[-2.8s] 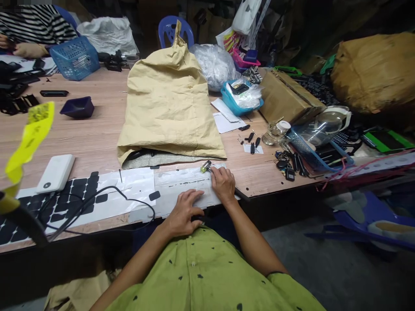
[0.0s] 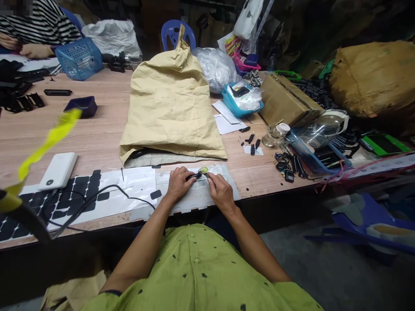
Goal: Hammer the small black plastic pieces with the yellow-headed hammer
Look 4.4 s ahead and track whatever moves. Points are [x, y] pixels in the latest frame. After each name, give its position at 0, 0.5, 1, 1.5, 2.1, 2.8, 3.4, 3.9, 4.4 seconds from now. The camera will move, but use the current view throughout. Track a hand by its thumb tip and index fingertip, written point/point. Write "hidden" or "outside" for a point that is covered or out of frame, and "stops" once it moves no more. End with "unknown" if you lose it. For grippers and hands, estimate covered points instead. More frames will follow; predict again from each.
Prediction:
small black plastic piece: [194, 176] [192, 177] [195, 174] [197, 188] hidden hidden hidden hidden hidden
small black plastic piece: hidden hidden hidden hidden hidden [146, 158] [190, 175] stops
left hand: [194, 177]/[195, 175] [194, 178]/[196, 176] [192, 174]/[194, 176] [195, 188]/[196, 189] [196, 198]/[193, 197] [147, 160]/[145, 156] [189, 178]/[190, 174] [191, 177]/[192, 174] [192, 178]/[194, 174]

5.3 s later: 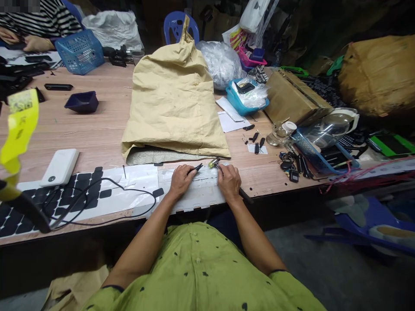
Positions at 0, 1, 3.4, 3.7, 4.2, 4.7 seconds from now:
yellow-headed hammer: [214, 163] [211, 163] [211, 164] [210, 164] [210, 163] [219, 170]
small black plastic piece: hidden hidden hidden hidden [176, 174] [196, 182]
left hand: [194, 170]/[196, 172] [196, 194]/[198, 192] [199, 146]/[195, 146] [188, 152]/[187, 150] [176, 176]/[177, 169] [196, 184]/[198, 179]

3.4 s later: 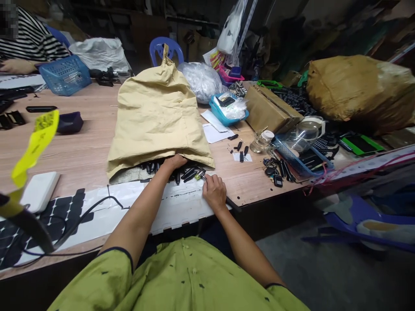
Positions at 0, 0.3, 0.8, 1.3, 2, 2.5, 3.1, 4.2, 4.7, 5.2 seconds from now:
yellow-headed hammer: [201, 175] [200, 175] [201, 174] [209, 181] [201, 192] [190, 197] [207, 179] [206, 179] [206, 178] [197, 187]
small black plastic piece: hidden hidden [166, 188] [188, 194] [188, 194] [186, 195] [192, 194] hidden hidden hidden
bunch of black plastic pieces: [178, 173] [176, 171] [170, 171] stops
left hand: [189, 158]/[185, 158] [178, 165]/[177, 163] [166, 191]/[167, 183] [188, 197]/[189, 192] [187, 197]/[189, 194] [187, 197]/[190, 195] [187, 193]/[189, 196] [181, 178]/[176, 180] [181, 194]/[181, 192] [184, 192]/[186, 188]
right hand: [206, 182]/[203, 177] [206, 181]/[203, 176] [206, 180]/[204, 176] [214, 187]/[208, 183] [206, 199]/[199, 193] [197, 203]/[190, 197] [214, 187]/[210, 182] [211, 187]/[207, 181] [212, 186]/[207, 180] [202, 194]/[196, 190]

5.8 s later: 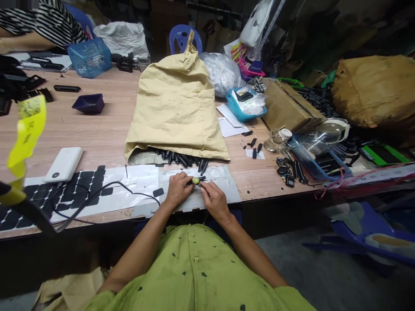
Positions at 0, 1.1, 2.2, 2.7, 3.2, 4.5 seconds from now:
yellow-headed hammer: [196, 181] [214, 173] [212, 173] [212, 172] [213, 172] [206, 178]
small black plastic piece: hidden hidden hidden [171, 166] [194, 180] [196, 181]
left hand: [193, 183]/[194, 181] [192, 182]/[191, 187] [181, 163]/[179, 166] [177, 167]/[174, 168] [190, 183]/[191, 180] [196, 184]/[197, 181]
right hand: [203, 188]/[196, 182] [220, 181]/[217, 176] [218, 180]/[215, 174] [218, 180]/[214, 174] [218, 179]/[215, 174] [211, 184]/[205, 180]

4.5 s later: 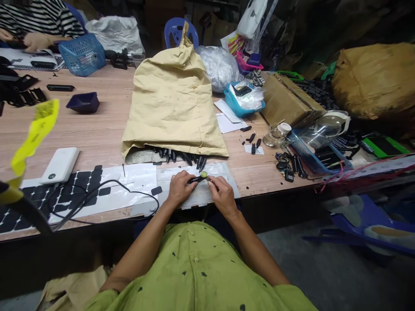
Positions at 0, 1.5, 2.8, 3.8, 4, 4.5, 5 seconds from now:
yellow-headed hammer: [204, 175] [218, 167] [210, 172] [216, 165] stops
small black plastic piece: [195, 179] [189, 186] hidden hidden hidden hidden hidden
left hand: [194, 181]/[196, 178] [198, 187]/[196, 186] [191, 180]/[193, 177] [193, 179]/[194, 178] [192, 175]/[193, 179] [198, 209]/[197, 210] [203, 179]/[201, 179]
right hand: [210, 181]/[204, 177] [223, 174]/[220, 169] [214, 179]/[208, 174] [221, 172]/[217, 168] stops

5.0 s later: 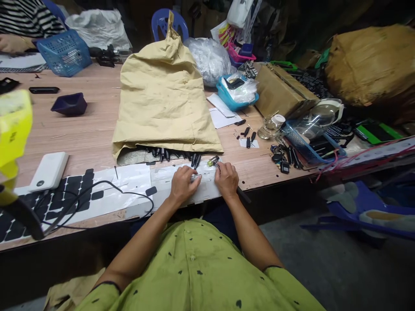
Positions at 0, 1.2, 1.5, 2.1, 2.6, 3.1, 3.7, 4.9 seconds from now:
yellow-headed hammer: [213, 162] [208, 164] [202, 170] [198, 172] [214, 160] [213, 161] [211, 160] [199, 172]
small black plastic piece: hidden [194, 159] [194, 159] [194, 159] [194, 159] [194, 159] [194, 157] [189, 176]
left hand: [199, 176]/[197, 176] [188, 178]/[190, 175] [189, 178]/[191, 175] [190, 179]/[191, 175] [185, 172]/[187, 177] [198, 210]/[196, 211] [194, 160]/[193, 160] [188, 179]/[188, 176]
right hand: [218, 169]/[215, 164] [213, 171]/[207, 167] [206, 177]/[200, 174] [204, 176]/[198, 174] [219, 167]/[216, 163] [218, 167]/[216, 163] [217, 167]/[214, 162] [205, 177]/[198, 174]

